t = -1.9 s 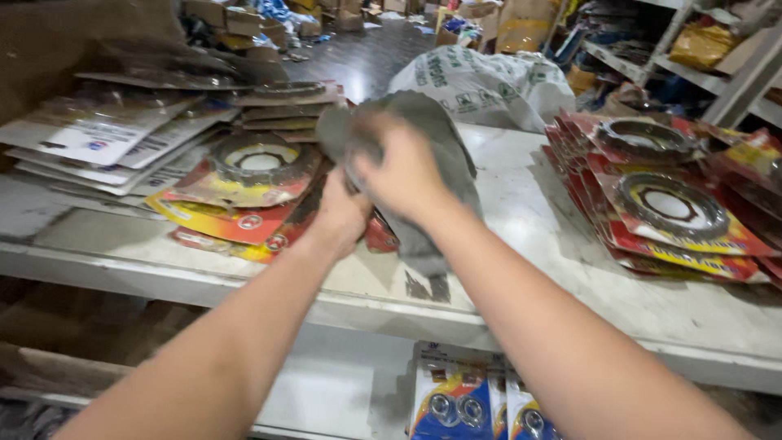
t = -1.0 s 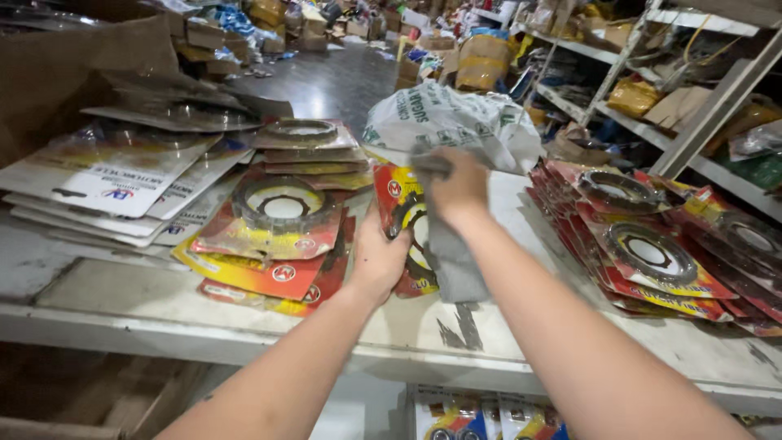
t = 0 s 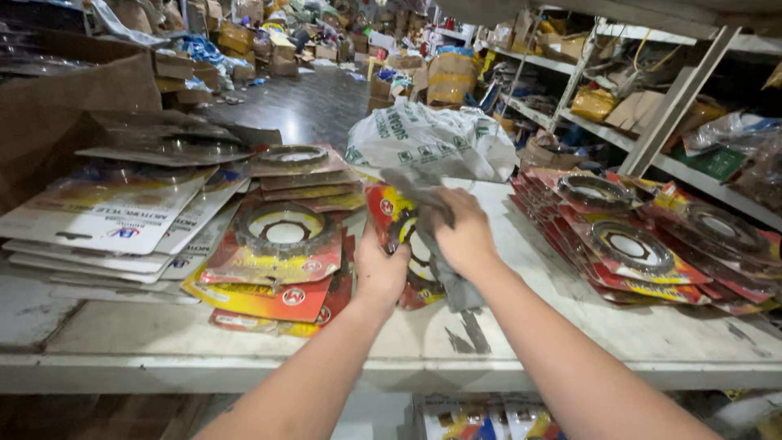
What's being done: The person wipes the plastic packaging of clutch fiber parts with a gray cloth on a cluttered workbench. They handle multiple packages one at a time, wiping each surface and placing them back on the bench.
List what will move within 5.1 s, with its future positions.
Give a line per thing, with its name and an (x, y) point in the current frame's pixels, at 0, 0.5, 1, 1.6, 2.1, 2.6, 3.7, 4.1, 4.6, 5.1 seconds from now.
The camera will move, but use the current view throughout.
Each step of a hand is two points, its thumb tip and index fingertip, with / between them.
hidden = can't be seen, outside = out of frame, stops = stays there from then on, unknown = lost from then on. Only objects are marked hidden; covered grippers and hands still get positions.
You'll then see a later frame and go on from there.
gray cloth: (437, 232) (441, 234) (444, 228) (440, 223) (474, 219) (484, 183) (445, 232) (463, 225) (463, 246) (450, 222)
red and yellow clutch plate package: (411, 244) (417, 246) (413, 245) (407, 238) (430, 249) (474, 250) (439, 263) (436, 263) (439, 252) (431, 256)
left hand: (406, 248)/(391, 207) (415, 236)/(399, 209) (400, 221)/(390, 203) (390, 221)/(381, 205) (415, 240)/(409, 218) (441, 242)/(452, 234) (414, 243)/(409, 221) (413, 245)/(410, 225) (407, 238)/(403, 218) (401, 239)/(391, 216)
right hand: (433, 209)/(433, 187) (443, 250)/(453, 231) (427, 242)/(434, 216) (413, 252)/(422, 240) (494, 210)/(508, 208) (492, 156)/(502, 156) (436, 221)/(432, 202) (423, 240)/(416, 225) (453, 207)/(459, 201) (454, 237)/(461, 222)

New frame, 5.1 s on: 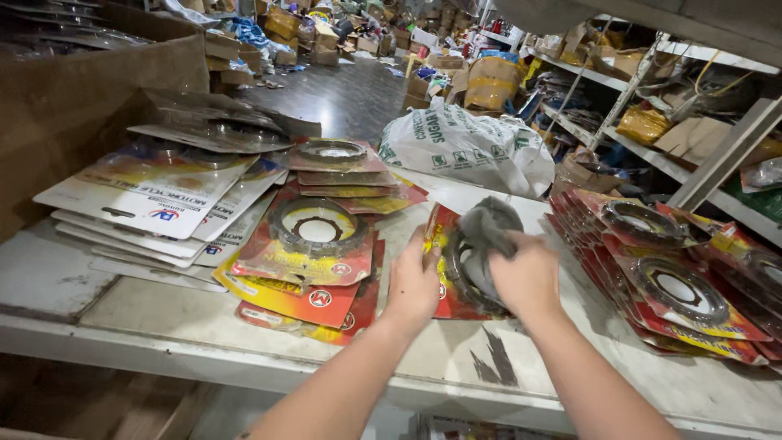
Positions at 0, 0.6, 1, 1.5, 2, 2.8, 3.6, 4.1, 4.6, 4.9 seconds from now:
gray cloth: (489, 232) (506, 240) (502, 244) (501, 243) (506, 251) (501, 253) (508, 264) (501, 268) (478, 263) (502, 247)
right hand: (493, 249)/(500, 234) (512, 249)/(512, 226) (473, 275)/(471, 265) (470, 266)/(467, 252) (477, 242)/(478, 230) (476, 271)/(473, 260) (492, 271)/(491, 260) (479, 281)/(469, 268) (458, 260)/(456, 245) (495, 266)/(492, 254)

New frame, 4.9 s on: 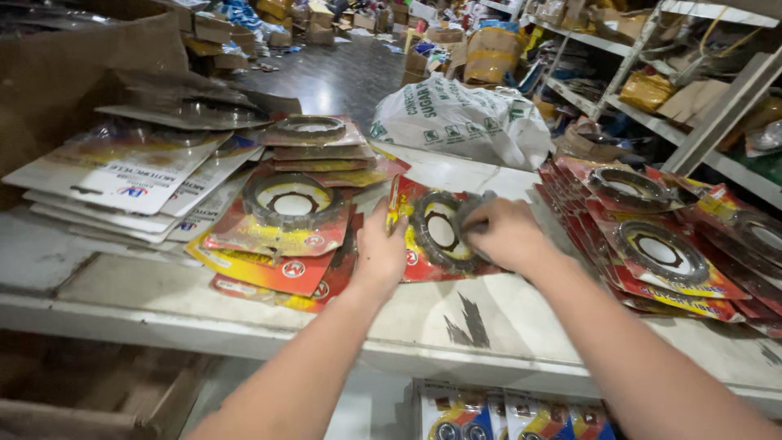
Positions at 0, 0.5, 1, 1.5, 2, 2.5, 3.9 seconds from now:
gray cloth: (477, 220) (484, 243) (463, 244) (487, 240) (507, 248) (503, 237) (509, 228)
right hand: (469, 239)/(467, 227) (462, 258)/(457, 247) (438, 230)/(434, 219) (424, 198)/(410, 188) (498, 208)/(479, 201) (494, 163)/(488, 154) (443, 242)/(436, 226)

